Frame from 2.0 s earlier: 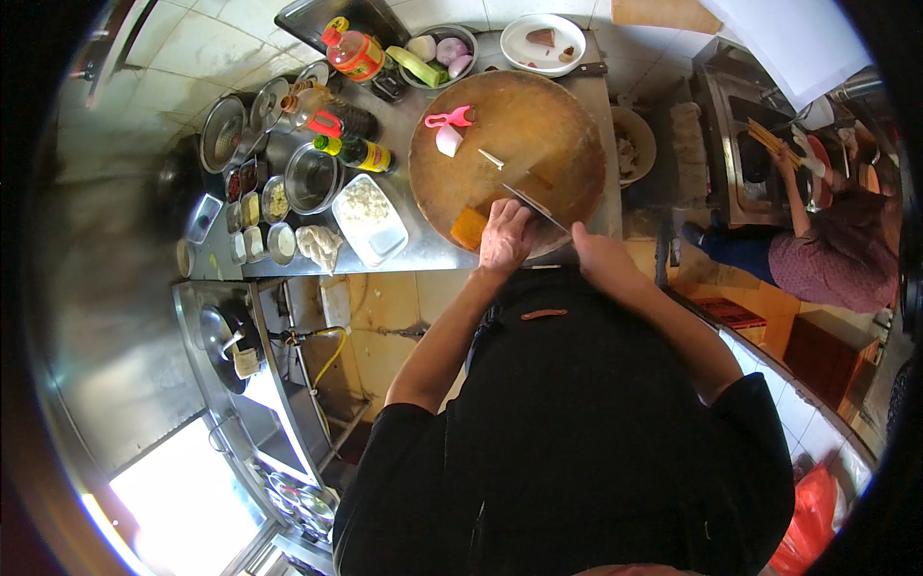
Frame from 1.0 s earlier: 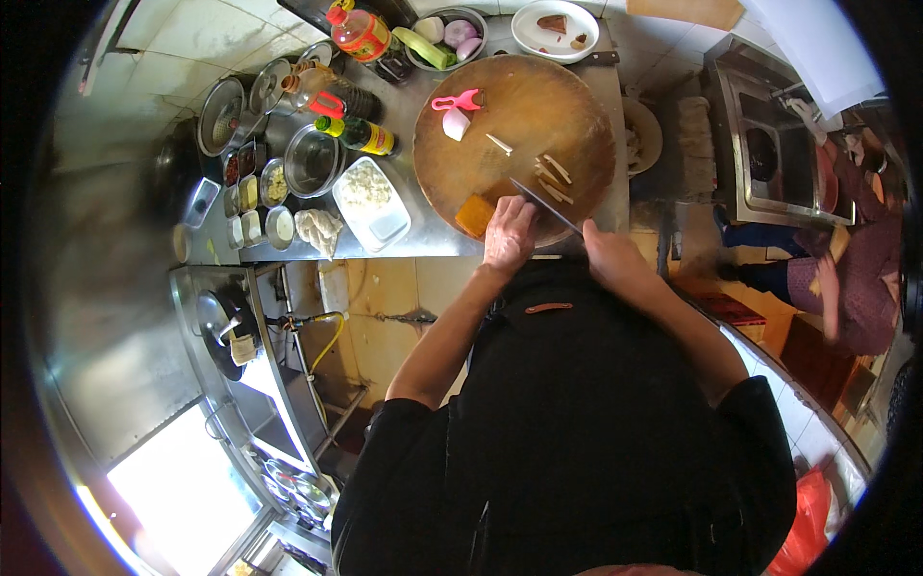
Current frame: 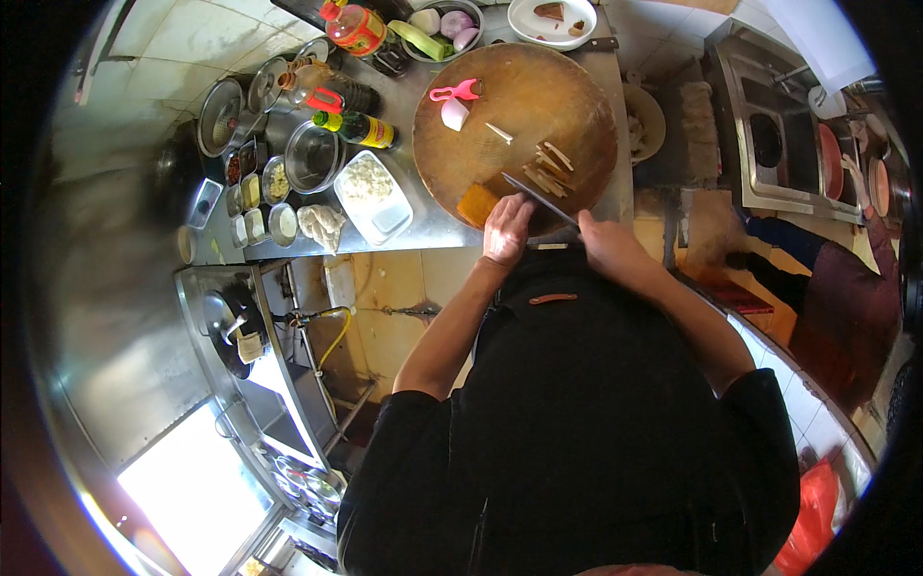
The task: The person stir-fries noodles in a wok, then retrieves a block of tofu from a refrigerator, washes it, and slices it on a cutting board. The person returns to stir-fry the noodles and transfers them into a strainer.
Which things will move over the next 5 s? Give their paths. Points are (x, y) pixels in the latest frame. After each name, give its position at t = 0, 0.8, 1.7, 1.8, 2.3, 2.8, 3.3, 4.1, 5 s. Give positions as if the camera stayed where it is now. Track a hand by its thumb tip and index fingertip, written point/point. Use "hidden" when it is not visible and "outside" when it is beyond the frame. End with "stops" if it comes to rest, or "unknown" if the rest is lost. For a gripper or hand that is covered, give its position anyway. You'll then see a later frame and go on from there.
steel cleaver: (542, 200) (552, 182) (538, 190) (529, 186) (525, 182) (533, 189) (527, 200) (517, 197) (507, 195)
brown tofu block: (539, 193) (553, 159) stops
brown tofu block: (477, 204) (514, 190) (515, 199) (514, 199) (511, 198) (513, 201) (515, 203) (516, 196) (516, 193)
left hand: (527, 215)/(533, 205) (535, 207)/(521, 188) (524, 207)/(520, 188) (524, 206)/(519, 189) (522, 206)/(518, 191) (520, 213)/(522, 199) (520, 212)/(519, 201) stops
right hand: (577, 232)/(583, 221) (585, 220)/(593, 213) (583, 221)/(586, 214) (573, 220)/(579, 212) (574, 215)/(576, 204) (577, 219)/(579, 209) (563, 223)/(568, 210) (564, 226)/(563, 211) (551, 223)/(556, 210)

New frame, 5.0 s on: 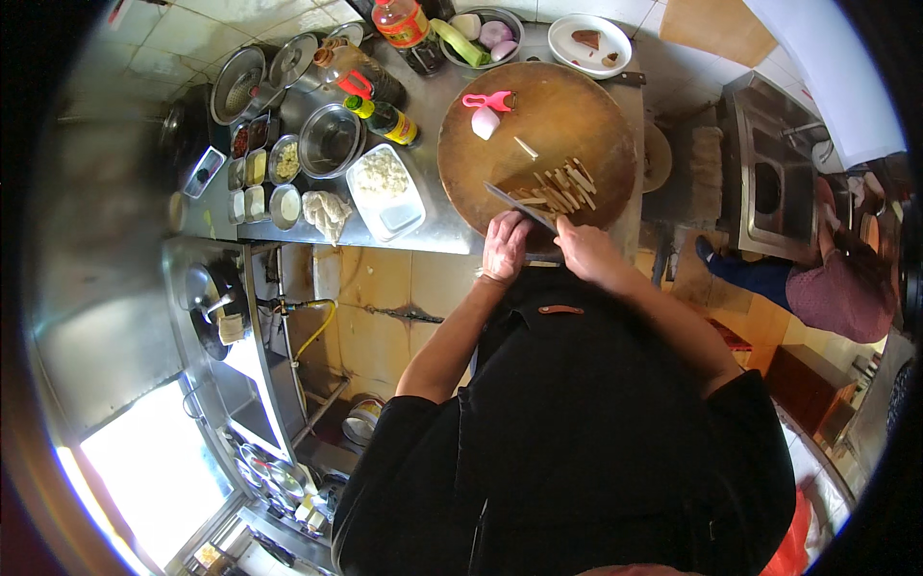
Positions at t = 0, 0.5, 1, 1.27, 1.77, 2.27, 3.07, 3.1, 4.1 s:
steel cleaver: (525, 210) (523, 209) (543, 212) (544, 217) (545, 204) (598, 220) (625, 196) (620, 195) (249, 124)
brown tofu block: (574, 183) (574, 183) (574, 183) (574, 183) (574, 183) (574, 183) (573, 195) (572, 193) (313, 133)
brown tofu block: (531, 209) (531, 207) (536, 213) (536, 213) (542, 214) (542, 214) (541, 199) (545, 199) (318, 136)
left hand: (524, 234)/(530, 221) (522, 235)/(528, 224) (526, 237)/(530, 224) (530, 235)/(534, 224) (514, 212)/(511, 208) (521, 166)/(512, 158) (574, 215)/(546, 170) (584, 215)/(553, 167) (322, 126)/(313, 117)
right hand: (564, 243)/(569, 231) (555, 242)/(564, 231) (577, 251)/(587, 242) (578, 253)/(586, 245) (583, 232)/(585, 226) (636, 228)/(634, 218) (627, 224)/(632, 232) (621, 224)/(627, 232) (353, 148)/(366, 145)

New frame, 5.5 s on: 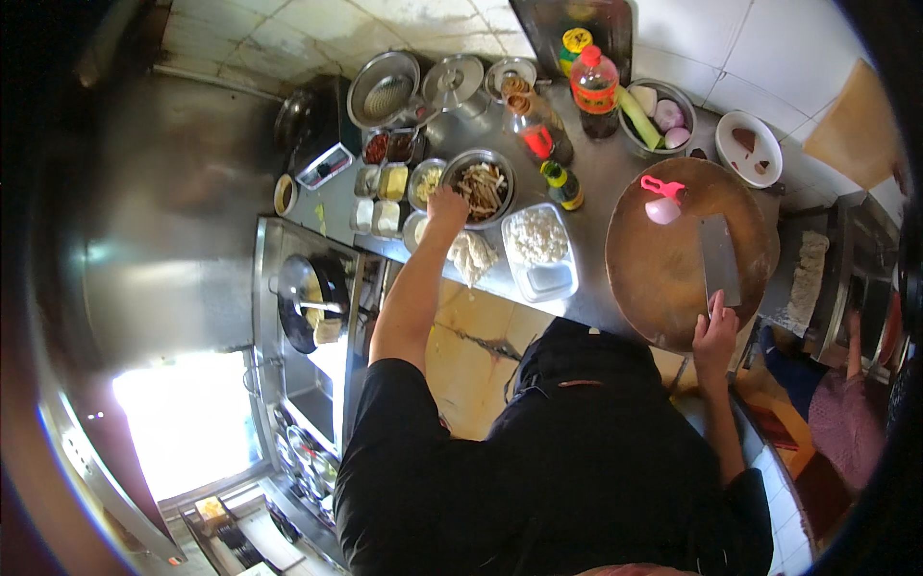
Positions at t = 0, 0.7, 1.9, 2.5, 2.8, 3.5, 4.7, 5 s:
steel cleaver: (718, 262) (578, 330) hidden hidden hidden hidden hidden hidden
long steel ladle: (317, 305) (317, 305) (290, 313) (312, 314) (296, 291) (300, 312) (298, 326) (306, 321)
yellow noodles: (313, 300) (313, 300) (296, 322) (295, 306) (317, 301) (300, 322) (294, 324) (292, 309)
left hand: (459, 207)/(454, 202) (454, 404)/(454, 399) (331, 327)/(341, 320) (341, 333)/(344, 330) (334, 336)/(339, 333) (328, 338)/(333, 335) (343, 330)/(346, 328) (335, 337)/(339, 336)
right hand: (709, 316)/(725, 289) (427, 327)/(416, 316) (333, 295)/(315, 284) (356, 301)/(343, 292) (334, 300)/(325, 282) (343, 293)/(336, 281) (336, 305)/(320, 297) (351, 313)/(333, 304)

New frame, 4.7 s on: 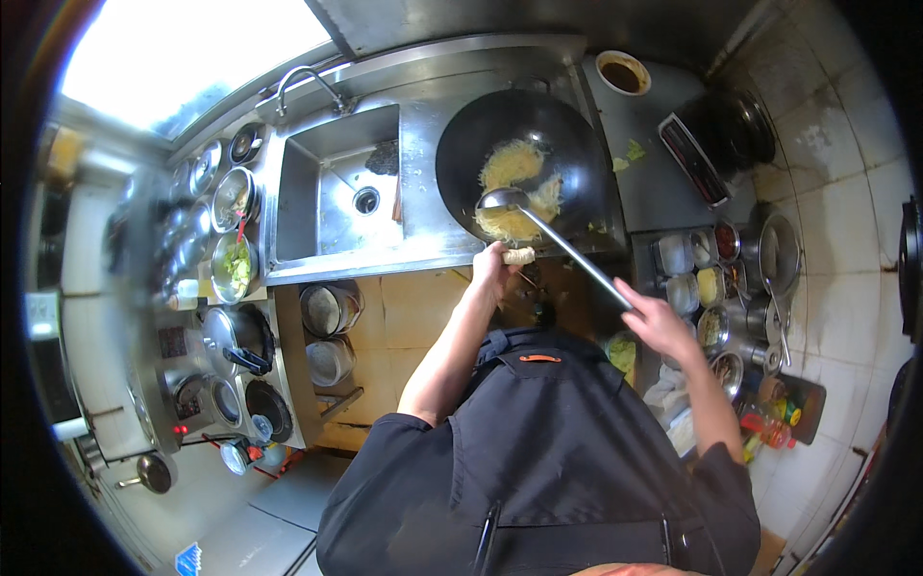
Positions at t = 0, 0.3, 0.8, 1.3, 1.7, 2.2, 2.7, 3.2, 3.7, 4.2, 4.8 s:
black wok: (521, 170) (522, 172) (526, 173) (521, 173) (521, 173) (521, 173) (521, 173) (522, 169) (518, 188) (456, 235) (272, 280)
long steel ladle: (562, 245) (567, 249) (584, 214) (581, 186) (575, 186) (570, 225) (568, 212) (569, 237) (603, 204) (573, 130) (290, 251)
yellow noodles: (516, 192) (530, 175) (527, 174) (519, 180) (528, 196) (516, 195) (527, 183) (516, 191) (501, 175) (454, 196) (336, 251)
left hand: (506, 246)/(510, 248) (500, 246)/(502, 250) (503, 245)/(507, 244) (515, 294)/(517, 299) (529, 291)/(529, 289) (481, 306)/(485, 301) (480, 285)/(485, 282) (504, 244)/(506, 243) (489, 269)/(487, 261) (452, 339)/(455, 325) (299, 360)/(303, 364)
right hand: (627, 314)/(618, 272) (607, 322)/(603, 283) (605, 309)/(608, 266) (585, 267)/(595, 225) (646, 257)/(634, 226) (631, 300)/(624, 257) (634, 266)/(612, 243) (623, 312)/(615, 272) (635, 280)/(630, 241) (637, 257)/(628, 212) (399, 297)/(383, 258)

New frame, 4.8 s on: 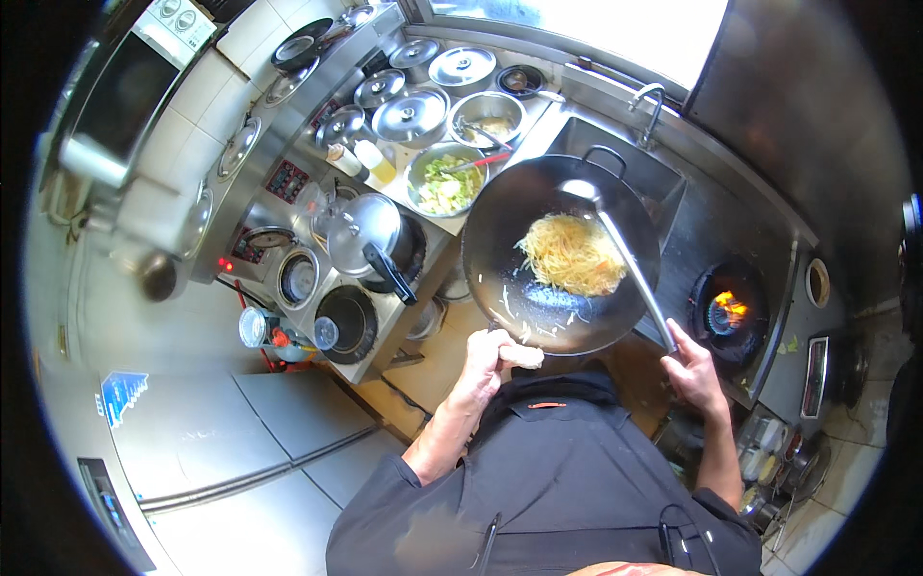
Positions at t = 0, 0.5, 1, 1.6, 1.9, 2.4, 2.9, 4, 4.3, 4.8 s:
black wok: (561, 256) (448, 112) (446, 54) (406, 57) (387, 69) (456, 96) (573, 172) (572, 206) stops
long steel ladle: (627, 259) (510, 101) (480, 69) (430, 78) (496, 100) (659, 207) (695, 246) (691, 214) stops
yellow noodles: (573, 255) (451, 155) (478, 115) (493, 124) stops
bamboo wok brush: (633, 236) (633, 236) (633, 236) (633, 236) (633, 236) (633, 236) (633, 236) (640, 206) (602, 232) (584, 195)
left hand: (510, 343)/(513, 351) (401, 185)/(406, 189) (392, 95)/(387, 85) (344, 115)/(340, 116) (341, 125)/(339, 124) (376, 154)/(378, 151) (488, 180)/(491, 183) (528, 240)/(523, 239) (525, 238)/(516, 236) (528, 236)/(523, 241)
right hand: (669, 364)/(670, 322) (555, 210)/(548, 180) (476, 160)/(486, 129) (491, 168)/(475, 138) (584, 180)/(559, 158) (618, 300)/(630, 303) (663, 298)/(688, 292) (661, 218)/(654, 214) (605, 255)/(601, 246) (588, 240)/(586, 216)

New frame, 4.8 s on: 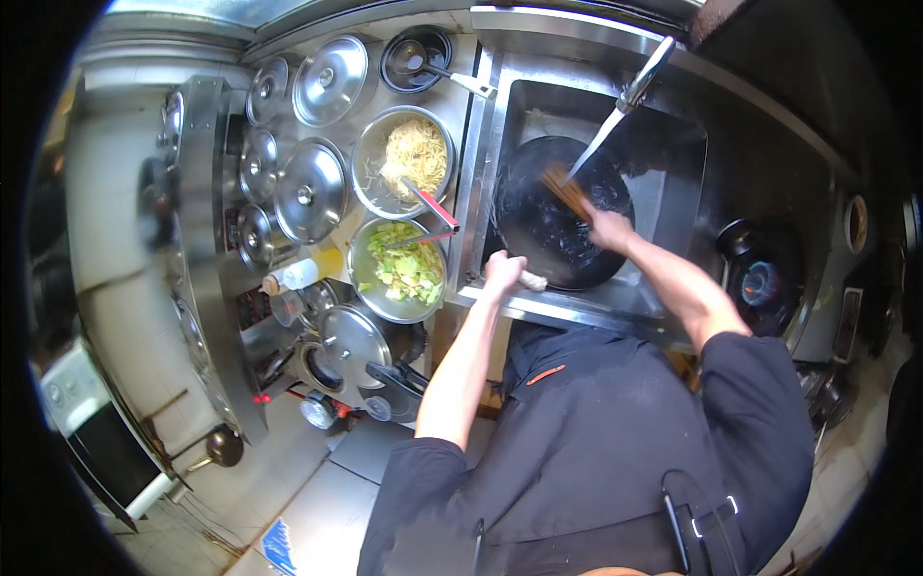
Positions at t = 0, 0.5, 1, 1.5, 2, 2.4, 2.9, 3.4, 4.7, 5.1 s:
black wok: (564, 213) (565, 217) (566, 215) (565, 213) (554, 209) (546, 235) (578, 245) (574, 239) (587, 228) (644, 235)
long steel ladle: (728, 274) (728, 274) (728, 274) (728, 274) (728, 274) (741, 325) (725, 334) (683, 361) (723, 371) (761, 441)
bamboo wok brush: (571, 194) (535, 229) (604, 221) (547, 193) (638, 260) (714, 327) (714, 327) (714, 327) hidden hidden
left hand: (520, 263)/(516, 261) (519, 261)/(517, 261) (518, 262)/(516, 263) (522, 256)/(526, 260) (513, 246)/(498, 220) (511, 306)/(508, 304) (540, 330)/(540, 317) (553, 275)/(555, 271) (586, 239)/(589, 246) (612, 279)/(607, 270)
right hand: (592, 238)/(580, 202) (569, 268)/(556, 237) (602, 242)/(594, 223) (573, 241)/(561, 209) (644, 283)/(649, 266) (693, 336)/(708, 323) (671, 356)/(677, 352) (658, 304)/(648, 305) (630, 367)/(653, 335) (693, 430)/(715, 403)

